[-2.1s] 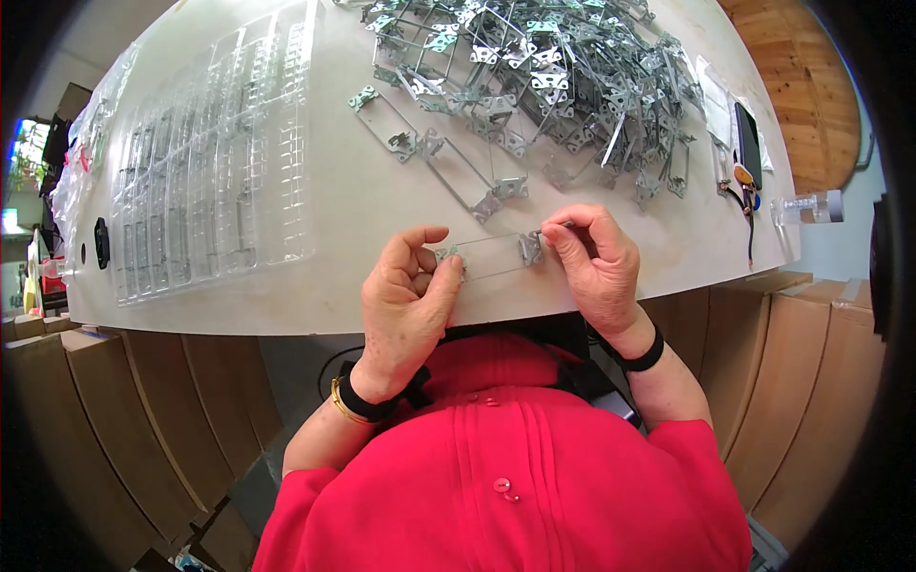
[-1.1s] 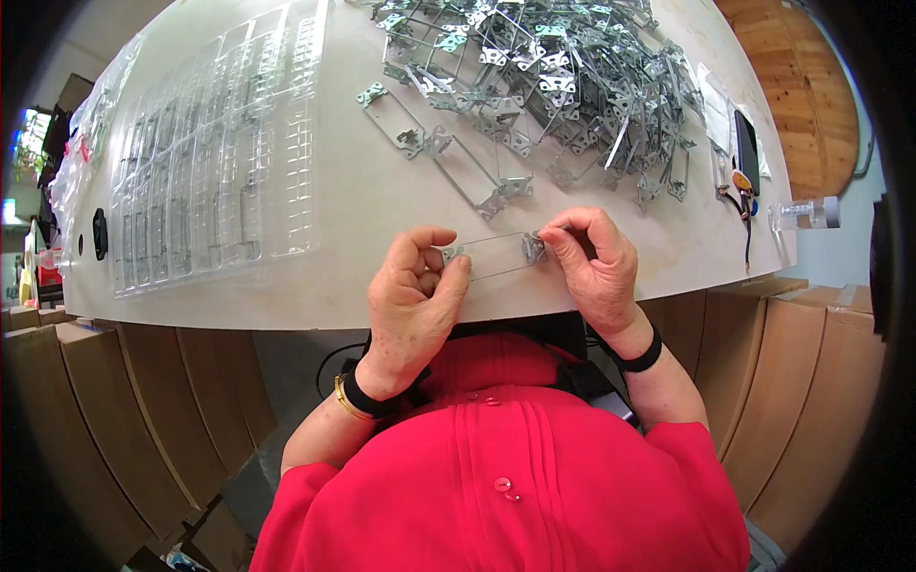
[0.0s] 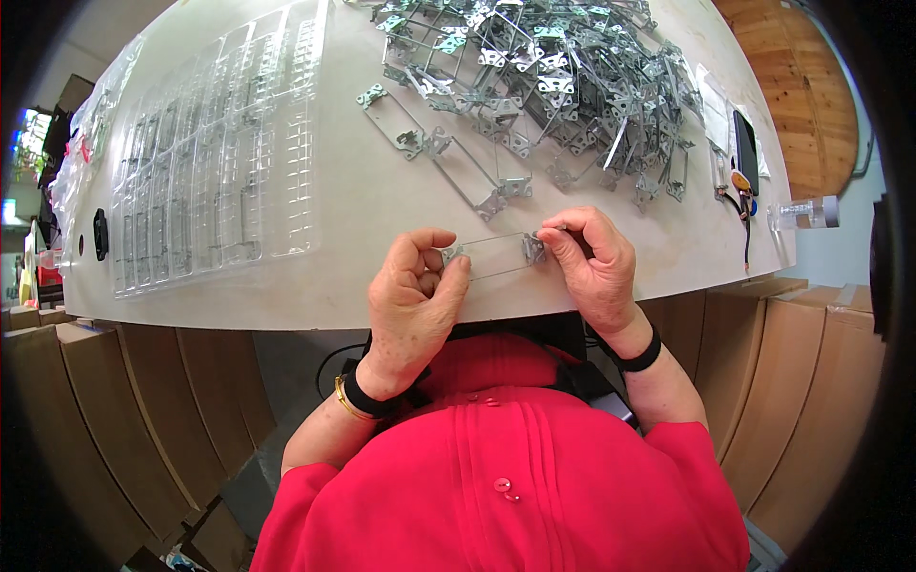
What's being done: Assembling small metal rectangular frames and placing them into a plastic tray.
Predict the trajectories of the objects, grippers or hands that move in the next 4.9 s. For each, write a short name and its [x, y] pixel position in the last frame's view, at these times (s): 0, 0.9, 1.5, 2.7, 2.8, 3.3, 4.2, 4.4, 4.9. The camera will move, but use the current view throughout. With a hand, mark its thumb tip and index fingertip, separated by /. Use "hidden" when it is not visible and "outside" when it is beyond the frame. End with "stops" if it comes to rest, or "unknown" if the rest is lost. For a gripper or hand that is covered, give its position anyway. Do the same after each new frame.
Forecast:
right hand: [544, 232]/[551, 227] [543, 234]/[543, 222] [553, 238]/[559, 229] [544, 249]/[550, 241] [544, 250]/[550, 241] [540, 249]/[551, 241] [543, 254]/[550, 246] [539, 253]/[549, 246] [544, 254]/[560, 249]

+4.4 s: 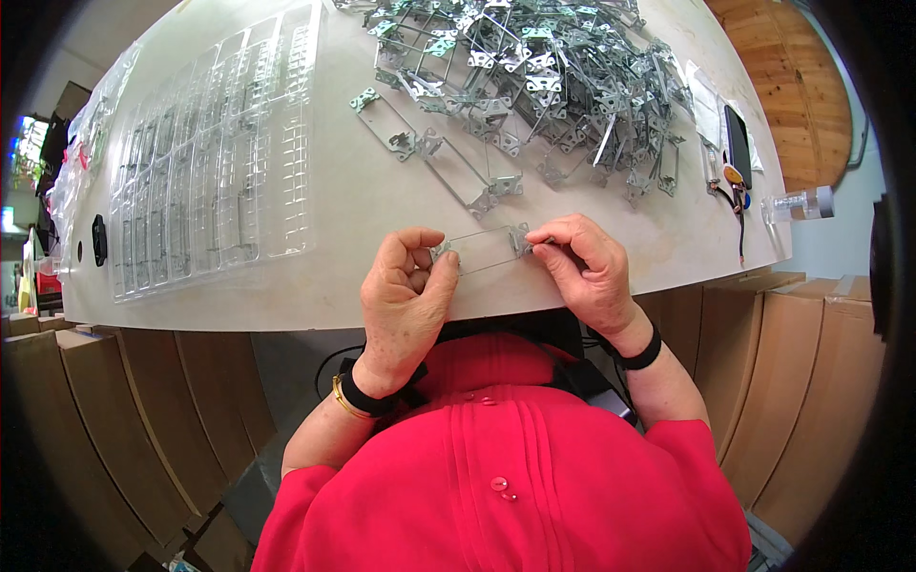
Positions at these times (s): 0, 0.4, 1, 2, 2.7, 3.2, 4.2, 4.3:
small rectangular metal frame: [482, 249] [484, 251] [481, 261] [471, 266] [488, 260] [492, 274] stops
left hand: [453, 259]/[439, 239] [453, 257]/[439, 235] [445, 255]/[430, 229] [463, 257]/[442, 249] [480, 253]/[484, 236] [492, 280]/[488, 249] [486, 292]/[486, 244] [486, 291]/[487, 245]
right hand: [532, 251]/[542, 243] [537, 251]/[553, 246] [527, 268]/[542, 262] [500, 300]/[511, 289] [545, 243]/[552, 234] [543, 246]/[546, 232] [552, 244]/[554, 230] [553, 243]/[555, 229]

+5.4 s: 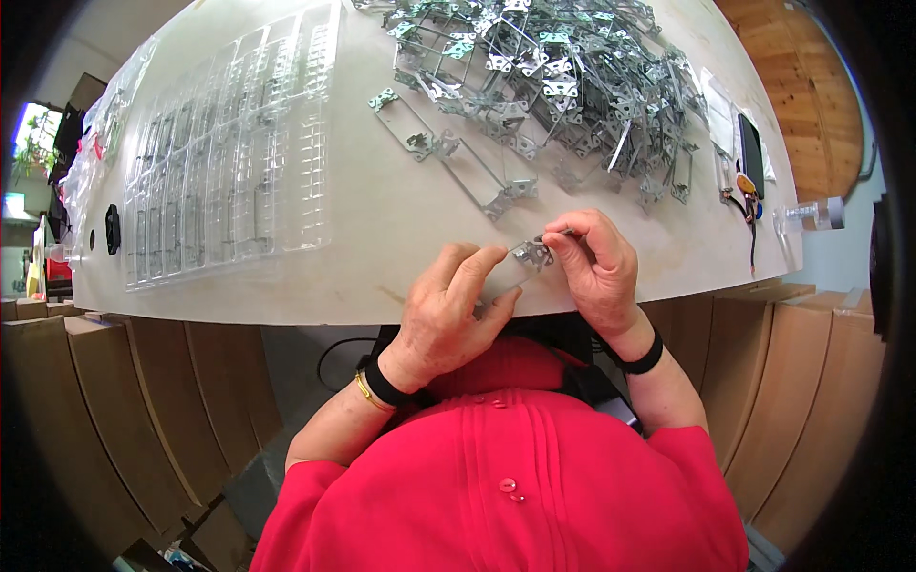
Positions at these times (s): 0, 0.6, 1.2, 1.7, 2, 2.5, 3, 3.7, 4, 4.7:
right hand: [546, 235]/[553, 228] [553, 237]/[556, 231] [552, 239]/[555, 229] [546, 245]/[552, 233] [546, 244]/[555, 234] [544, 242]/[548, 231] [548, 239]/[553, 225] [552, 246]/[554, 237] [546, 249]/[554, 236] [539, 256]/[555, 242]

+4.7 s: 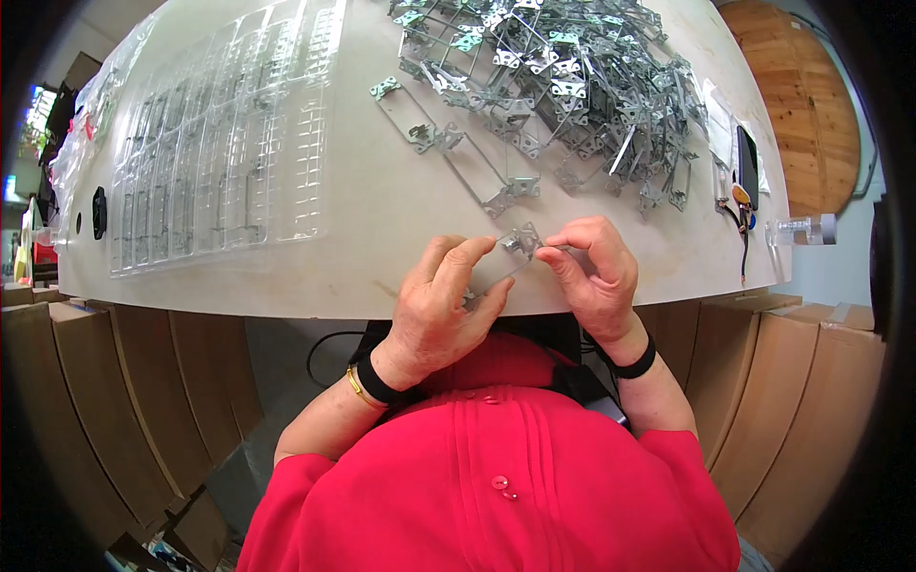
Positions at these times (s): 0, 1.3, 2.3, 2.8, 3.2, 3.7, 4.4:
small rectangular metal frame: [494, 269] [494, 271] [495, 272] [499, 271] [504, 269] [508, 257] [471, 255]
thin metal pin tool: [554, 247] hidden hidden [561, 240] [571, 239] [584, 238] [583, 238]
left hand: [498, 283]/[491, 239] [498, 284]/[493, 243] [498, 282]/[494, 243] [498, 283]/[495, 243] [507, 282]/[510, 239] [522, 271]/[505, 232] [406, 272]/[402, 250]
right hand: [538, 255]/[554, 242] [531, 258]/[551, 248] [530, 260]/[554, 247] [548, 242]/[559, 240] [545, 253]/[556, 252] [575, 235]/[580, 237] [572, 233]/[578, 235]

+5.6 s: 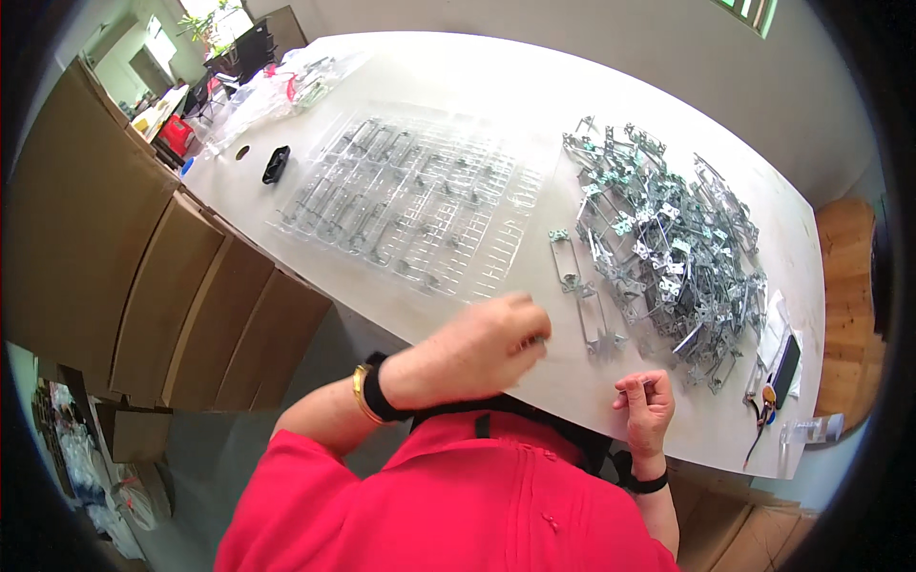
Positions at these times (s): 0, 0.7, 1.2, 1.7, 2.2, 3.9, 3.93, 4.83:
small rectangular metal frame: [532, 343] [408, 133] [408, 150] [410, 154] hidden hidden hidden hidden
small rectangular metal frame: [591, 319] [591, 319] [591, 319] [591, 319] [591, 319] [577, 346] [578, 345] [577, 367]
left hand: [538, 350]/[537, 337] [397, 142]/[392, 151] [400, 152]/[394, 152] [400, 143]/[392, 143] [507, 192]/[502, 191] [572, 358]/[577, 335] [573, 359]/[576, 334] [553, 383]/[567, 374]
right hand: [630, 379]/[634, 382] [627, 378]/[632, 383] [626, 383]/[629, 386] [625, 382]/[629, 385] [625, 382]/[628, 386] [615, 383]/[616, 373] [615, 383]/[617, 373] [618, 383]/[624, 373]

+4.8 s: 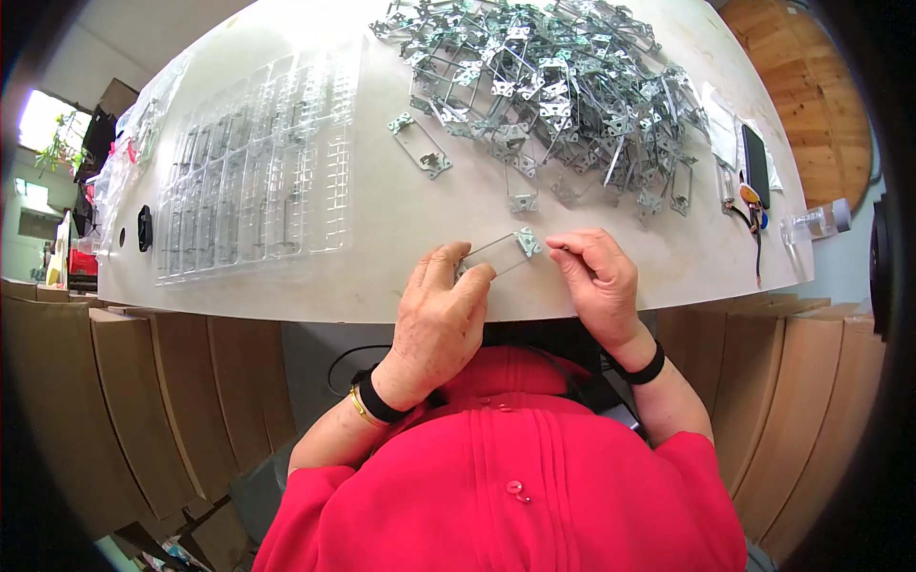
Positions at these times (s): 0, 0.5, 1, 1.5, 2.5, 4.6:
thin metal pin tool: [563, 249] [570, 240] [559, 231] [557, 232] [549, 238] [541, 238]
left hand: [478, 287]/[487, 270] [482, 289]/[491, 252] [479, 281]/[484, 243] [481, 283]/[488, 246] [479, 287]/[481, 251] [476, 288]/[478, 251]
right hand: [559, 251]/[559, 238] [569, 245]/[568, 229] [553, 232]/[560, 224] [550, 234]/[558, 228] [543, 242]/[548, 233] [537, 245]/[537, 230]

